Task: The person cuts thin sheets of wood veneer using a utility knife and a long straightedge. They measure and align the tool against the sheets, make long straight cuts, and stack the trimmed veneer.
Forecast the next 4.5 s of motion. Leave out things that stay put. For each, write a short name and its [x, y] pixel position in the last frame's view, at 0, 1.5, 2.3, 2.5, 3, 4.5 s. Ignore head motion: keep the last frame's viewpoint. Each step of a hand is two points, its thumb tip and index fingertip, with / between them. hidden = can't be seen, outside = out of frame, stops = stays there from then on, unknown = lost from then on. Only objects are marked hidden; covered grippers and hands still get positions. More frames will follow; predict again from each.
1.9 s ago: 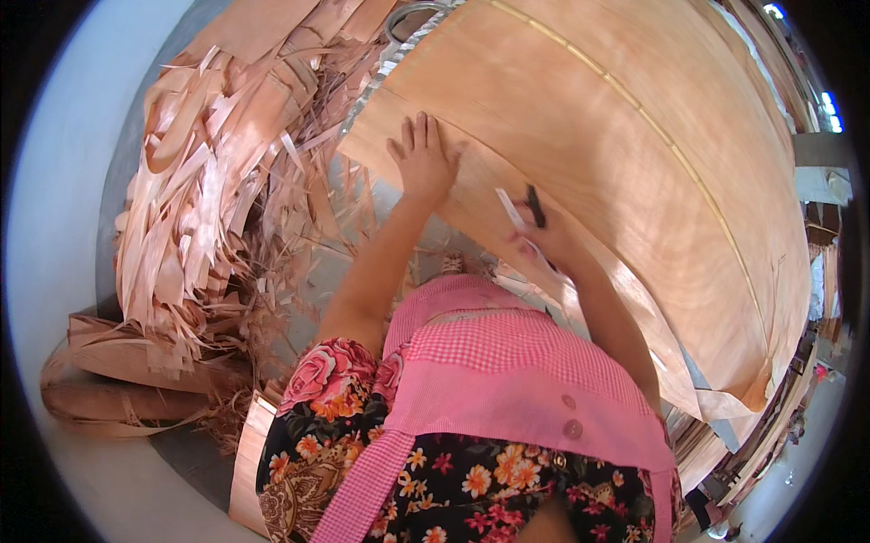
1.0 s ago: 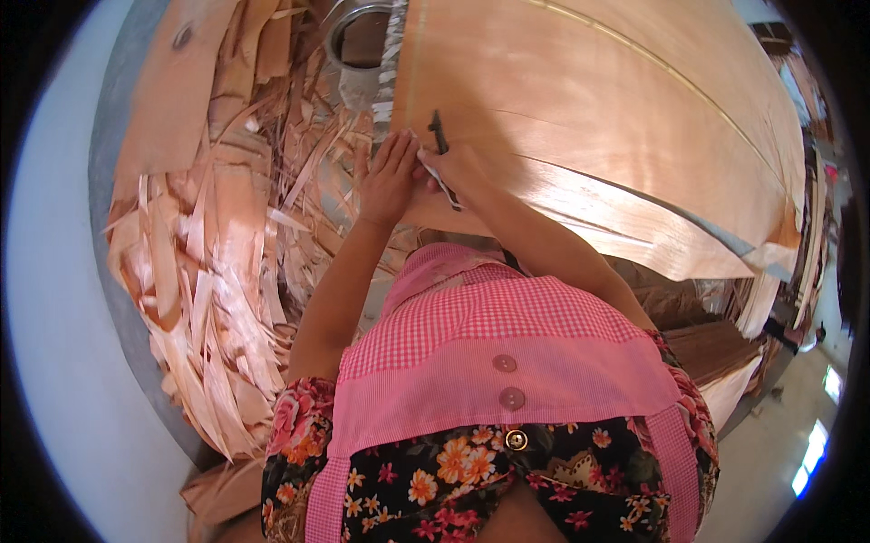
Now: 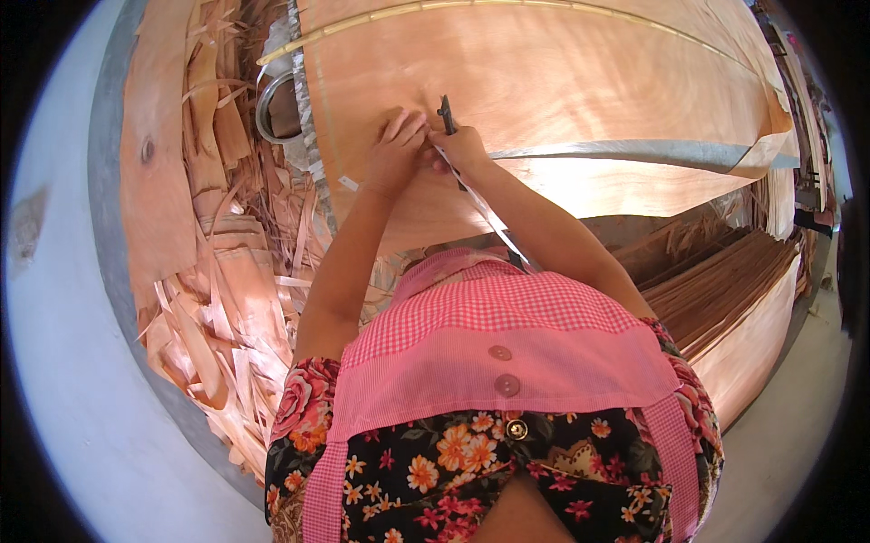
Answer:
black utility knife: [450, 129] [613, 129] [509, 109] [509, 145] [690, 156] [762, 191]
white tape strip: [476, 201] [603, 130] [489, 131] [512, 209] [673, 160] [738, 190]
long veneer strip: [585, 187] [636, 165] [623, 127] [631, 162] [657, 152] [732, 153]
left hand: [418, 144]/[427, 125] [455, 175]/[461, 153] [466, 127]/[472, 103] [485, 176]/[489, 148] [600, 182]/[614, 148] [713, 151]/[713, 128]
right hand: [431, 134]/[429, 139] [597, 136]/[605, 129] [484, 110]/[482, 121] [497, 152]/[506, 158] [682, 142]/[676, 139] [762, 177]/[759, 178]

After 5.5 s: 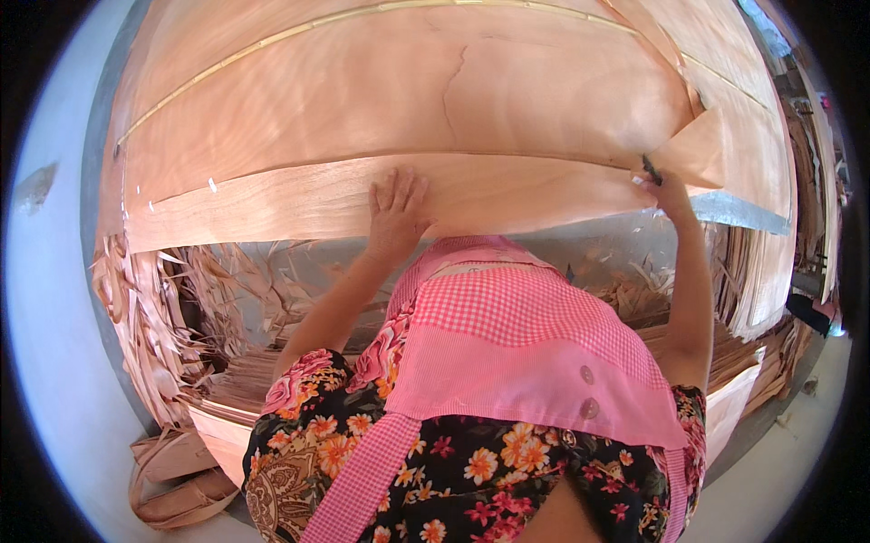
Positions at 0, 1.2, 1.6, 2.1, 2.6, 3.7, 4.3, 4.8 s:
black utility knife: [652, 172] [587, 154] [744, 205] [769, 213] [765, 202] [451, 23] [761, 120] [787, 188]
white tape strip: [639, 181] [593, 198] [706, 210] [762, 221] hidden [461, 65] [734, 136] [783, 185]
long veneer strip: [455, 193] [500, 189] [672, 192] [706, 215] [686, 214] [382, 63] [593, 55] [733, 133]
short split veneer piece: hidden [703, 36] [677, 25] [718, 105] [705, 97] [612, 18] [612, 18] [645, 36]
left hand: [431, 220]/[423, 181] [449, 168]/[446, 136] [647, 233]/[659, 207] [679, 228]/[674, 205] [668, 214]/[666, 190] [432, 56]/[420, 22] [642, 64]/[647, 35] [761, 131]/[758, 122]
right hand: [646, 183]/[650, 181] [586, 175]/[575, 180] [744, 203]/[744, 200] [766, 221]/[764, 216] [761, 209]/[759, 202] [430, 36]/[431, 47] [751, 113]/[746, 117] [784, 177]/[778, 178]

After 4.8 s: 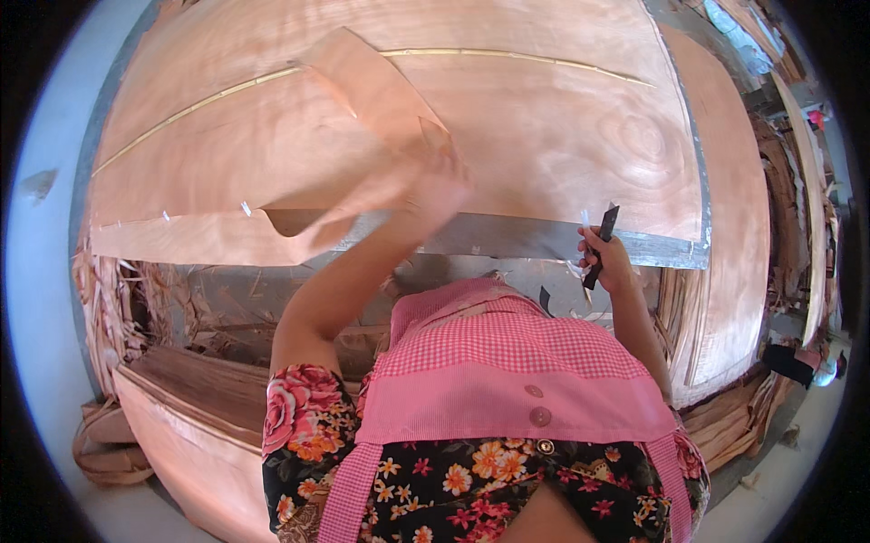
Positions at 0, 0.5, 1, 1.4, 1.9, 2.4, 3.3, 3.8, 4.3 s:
black utility knife: [600, 247] [669, 268] [743, 295] [570, 285] [387, 213] [561, 235] [566, 333] [565, 366] [355, 347]
white tape strip: [586, 244] [645, 274] [709, 311] [544, 303] [419, 268] [545, 257] hidden hidden hidden
long veneer strip: [292, 238] [587, 270] [352, 273] [327, 258] [283, 264] [358, 230] [603, 379] [323, 218] [323, 218]
short split veneer piece: [381, 98] [494, 172] [562, 163] [630, 195] stops
left hand: [454, 178]/[453, 163] [626, 245]/[607, 228] [553, 239]/[547, 231] [401, 252]/[371, 236] [370, 251]/[356, 225] [466, 220]/[458, 192] [655, 344]/[663, 337] [530, 415]/[524, 416] [354, 413]/[351, 410]
right hand: [585, 230]/[579, 232] [581, 168]/[551, 164] [757, 293]/[754, 298] [551, 299]/[537, 290] [376, 231]/[378, 239] [547, 256]/[547, 261] [726, 311]/[724, 311] [570, 374]/[569, 367] [362, 352]/[364, 349]

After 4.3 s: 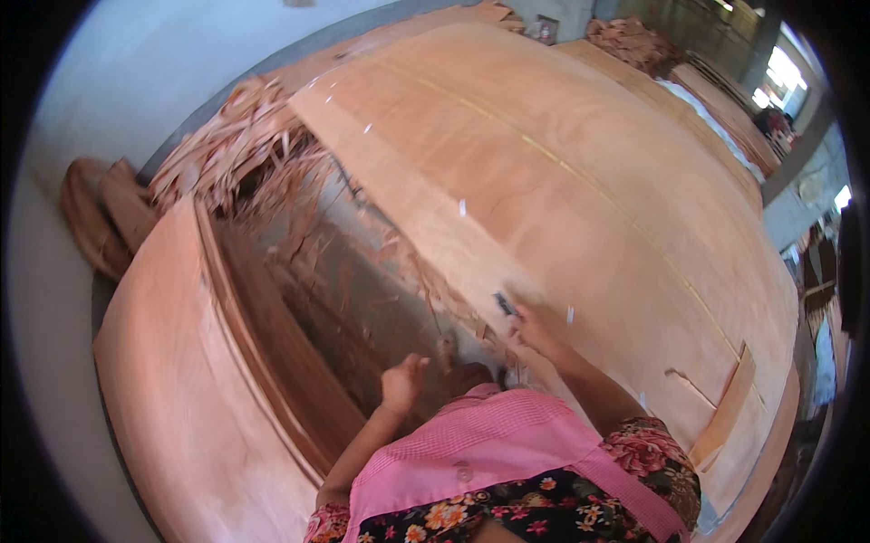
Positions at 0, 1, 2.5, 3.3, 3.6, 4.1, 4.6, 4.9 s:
black utility knife: [506, 307] [303, 94] [306, 94] [297, 132] [260, 103] [262, 106] [294, 114] [314, 119]
left hand: [424, 364]/[420, 359] [268, 114]/[269, 116] [279, 94]/[285, 98] [262, 154]/[268, 157] [233, 131]/[237, 134] [240, 127]/[244, 132] [258, 128]/[263, 135] [263, 138]/[266, 144]
right hand: [510, 316]/[508, 318] [303, 97]/[304, 95] [307, 97]/[308, 91] [300, 137]/[300, 131] [262, 104]/[262, 101] [264, 107]/[264, 104] [296, 114]/[296, 114] [316, 121]/[316, 117]

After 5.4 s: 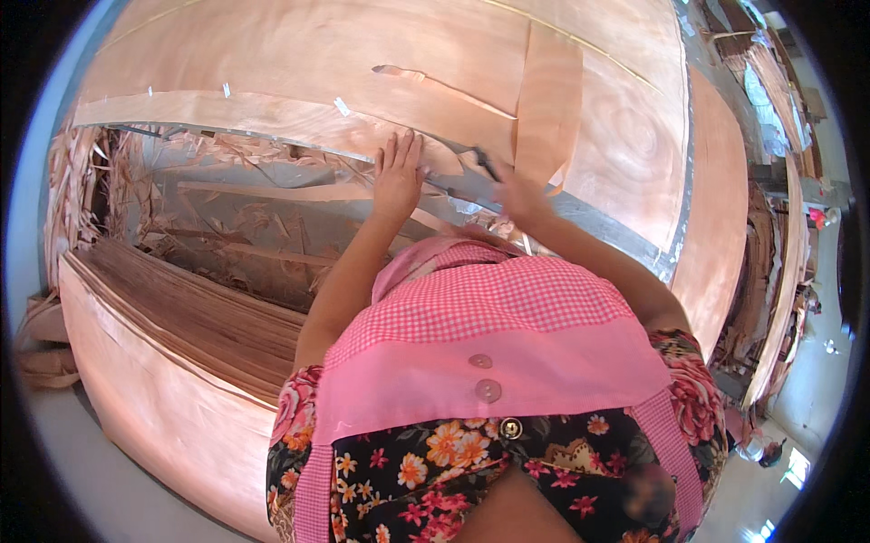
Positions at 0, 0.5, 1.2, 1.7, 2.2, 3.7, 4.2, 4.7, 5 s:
black utility knife: [487, 166] [503, 188] [749, 116] outside [135, 132] [92, 116] [92, 121] [99, 126] [98, 118]
short split veneer piece: [548, 109] [548, 109] [699, 106] [147, 50] [126, 122] hidden hidden hidden hidden
left hand: [424, 169]/[419, 143] [426, 163]/[423, 134] [444, 185]/[438, 159] [212, 212]/[260, 203] [137, 203]/[134, 205] [71, 183]/[73, 184] [69, 194]/[71, 193] [76, 184]/[75, 184] [89, 133]/[89, 131]
right hand: [501, 195]/[491, 154] [514, 206]/[511, 173] [738, 91]/[731, 97] outside [130, 145]/[141, 141] [90, 122]/[92, 122] [90, 125]/[95, 123] [95, 133]/[101, 130] [94, 125]/[97, 127]

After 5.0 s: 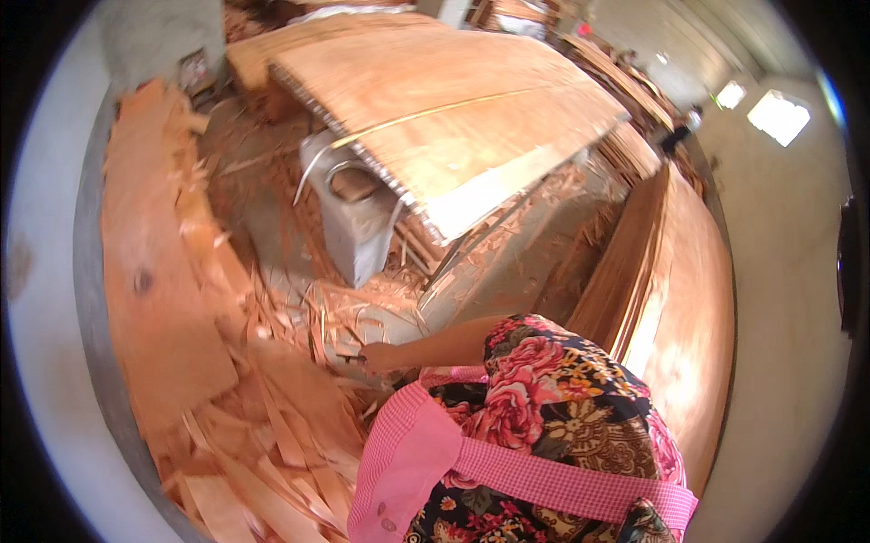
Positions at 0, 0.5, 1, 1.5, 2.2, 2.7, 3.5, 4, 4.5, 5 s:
black utility knife: [353, 357] [348, 421] [347, 504] outside outside [329, 539] outside outside outside outside
left hand: [257, 461]/[248, 462] [179, 514]/[172, 507] outside outside outside outside outside outside outside outside
right hand: [365, 368]/[368, 368] [402, 348]/[397, 343] [354, 521]/[336, 515] outside outside outside/[318, 539] outside outside outside outside

